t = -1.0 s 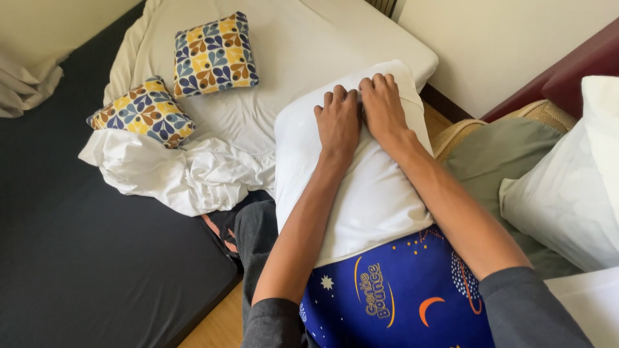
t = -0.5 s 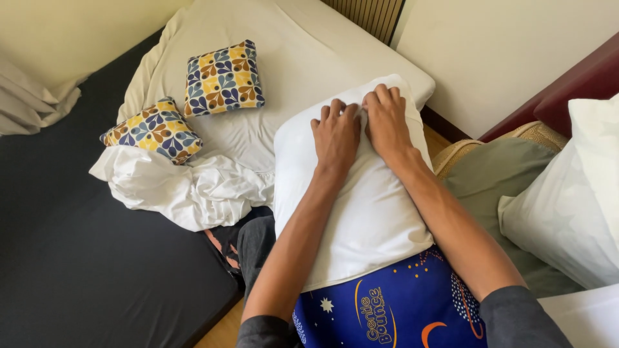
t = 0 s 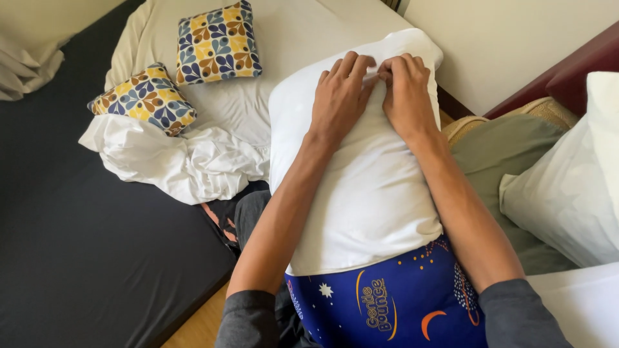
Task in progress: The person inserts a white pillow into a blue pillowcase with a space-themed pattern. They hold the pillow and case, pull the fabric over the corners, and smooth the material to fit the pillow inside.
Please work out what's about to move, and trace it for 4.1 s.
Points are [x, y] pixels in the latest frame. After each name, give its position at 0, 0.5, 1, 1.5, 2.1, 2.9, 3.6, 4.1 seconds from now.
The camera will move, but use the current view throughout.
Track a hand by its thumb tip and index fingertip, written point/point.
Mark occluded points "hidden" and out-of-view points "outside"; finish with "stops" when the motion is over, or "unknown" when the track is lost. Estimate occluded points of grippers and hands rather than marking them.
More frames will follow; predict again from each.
white pillowcase: [356, 164] [362, 163] [356, 162] [352, 164] [304, 134] outside outside outside
blue space-patterned pillow: [387, 295] [392, 297] [391, 296] [391, 299] [371, 248] [344, 14] outside outside
left hand: [374, 78]/[372, 68] [371, 63]/[369, 66] [369, 70]/[366, 79] [383, 131]/[377, 84] [352, 171]/[359, 158] outside outside outside
right hand: [390, 77]/[383, 76] [393, 63]/[387, 64] [389, 73]/[383, 78] [369, 102]/[364, 95] [340, 135]/[334, 120] outside outside outside

